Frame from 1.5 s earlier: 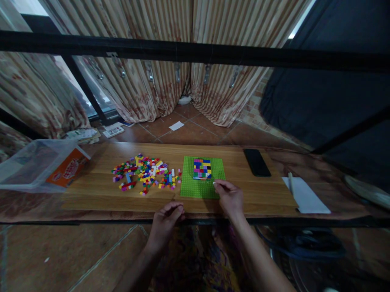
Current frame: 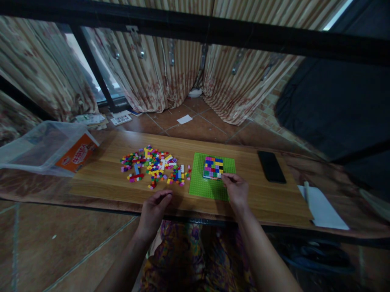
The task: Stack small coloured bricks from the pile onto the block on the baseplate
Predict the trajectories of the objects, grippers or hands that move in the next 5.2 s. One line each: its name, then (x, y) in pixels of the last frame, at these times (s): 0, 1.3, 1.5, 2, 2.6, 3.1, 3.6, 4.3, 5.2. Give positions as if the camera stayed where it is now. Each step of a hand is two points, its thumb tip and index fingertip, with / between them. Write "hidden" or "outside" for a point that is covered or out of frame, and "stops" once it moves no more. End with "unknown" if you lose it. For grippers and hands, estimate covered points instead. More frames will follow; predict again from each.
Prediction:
green baseplate with multicoloured block: (213, 175) (216, 179) (219, 182) (216, 185) stops
small yellow brick: hidden hidden hidden hidden hidden hidden hidden (216, 192) (227, 182)
left hand: (173, 195)/(172, 193) (163, 176)/(170, 170) (150, 175)/(154, 168) (127, 168)/(121, 163) (130, 164)/(129, 161) (133, 163)/(129, 162) stops
right hand: (222, 174)/(222, 175) (212, 191)/(230, 175) (216, 195)/(233, 177) (202, 196)/(198, 191) (196, 198)/(192, 195) (188, 198)/(184, 197) (178, 184)/(175, 184) (218, 198)/(216, 193) (227, 184)/(227, 182)

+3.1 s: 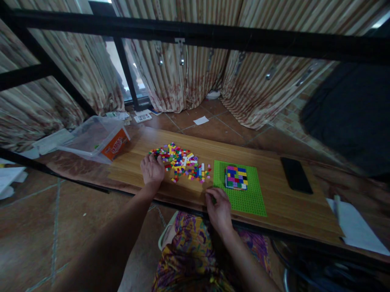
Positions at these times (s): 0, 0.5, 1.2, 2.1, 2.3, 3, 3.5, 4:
small yellow brick: hidden hidden (238, 191) (247, 183) (248, 183) (247, 183) (247, 183) (226, 184)
right hand: (209, 194)/(205, 192) (198, 180)/(196, 180) (239, 196)/(237, 192) (248, 185)/(247, 183) (249, 185)/(247, 183) (249, 183)/(247, 181) (247, 183)/(246, 181) (228, 186)/(224, 185)

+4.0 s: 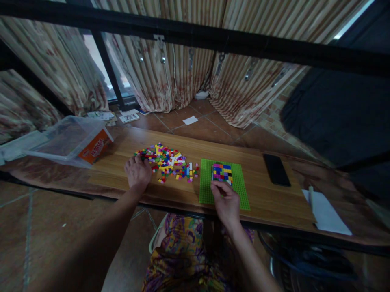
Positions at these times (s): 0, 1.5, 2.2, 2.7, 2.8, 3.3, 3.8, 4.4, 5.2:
small orange-red brick: hidden hidden (232, 192) (233, 184) (233, 183) (234, 183) (233, 183) (231, 182) hidden
right hand: (214, 185)/(210, 185) (184, 171)/(181, 172) (232, 194)/(230, 192) (235, 184)/(233, 185) (234, 184)/(232, 184) (233, 183)/(231, 183) (234, 183)/(232, 183) (231, 180)/(231, 181) (229, 162)/(228, 159)

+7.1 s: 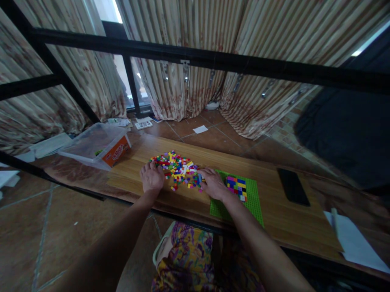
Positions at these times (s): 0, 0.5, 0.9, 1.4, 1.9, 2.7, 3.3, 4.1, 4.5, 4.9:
long light blue brick: (200, 180) (196, 180) (206, 186) (243, 199) (249, 181) (237, 176) (233, 176) stops
right hand: (202, 183)/(195, 173) (195, 183)/(191, 172) (207, 185)/(208, 177) (244, 205)/(245, 194) (248, 184)/(246, 180) (237, 177)/(231, 176) (234, 176)/(228, 178) stops

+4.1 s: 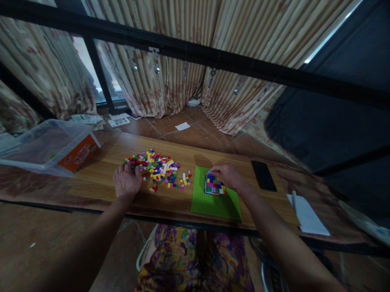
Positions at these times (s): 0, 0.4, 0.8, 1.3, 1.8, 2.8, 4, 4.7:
left hand: (138, 167)/(133, 163) (138, 167)/(134, 163) (138, 168)/(134, 163) (137, 167)/(133, 163) (133, 172)/(136, 165) (129, 173)/(135, 167) (132, 170)/(135, 166) (132, 169)/(136, 166)
right hand: (213, 173)/(208, 174) (212, 173)/(209, 175) (211, 173)/(209, 175) (229, 162)/(224, 163) (183, 197)/(177, 197) (154, 169)/(146, 165) (220, 175)/(214, 176) (214, 171)/(213, 171)

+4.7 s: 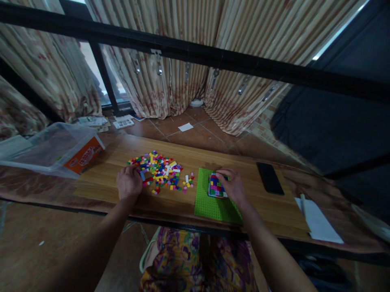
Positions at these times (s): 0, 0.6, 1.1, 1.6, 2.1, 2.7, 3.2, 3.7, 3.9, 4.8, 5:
red and magenta brick piece: hidden hidden hidden hidden (145, 186) (145, 186) (145, 186) (146, 187) (157, 187) (182, 196) (185, 198)
left hand: (135, 171)/(139, 168) (135, 171)/(139, 168) (135, 171)/(139, 169) (135, 171)/(139, 169) (134, 173)/(140, 169) (132, 172)/(137, 169) (129, 173)/(133, 167) (129, 173)/(133, 167) (130, 172)/(132, 167) (180, 196)/(183, 196) (183, 196)/(186, 199)
right hand: (217, 173)/(216, 173) (215, 173)/(214, 174) (215, 173)/(214, 175) (233, 170)/(228, 173) (218, 189)/(216, 188) (157, 196)/(155, 195) (171, 186)/(167, 187) (147, 190)/(149, 187) (157, 189)/(158, 187) (183, 204)/(182, 204) (186, 205)/(185, 204)

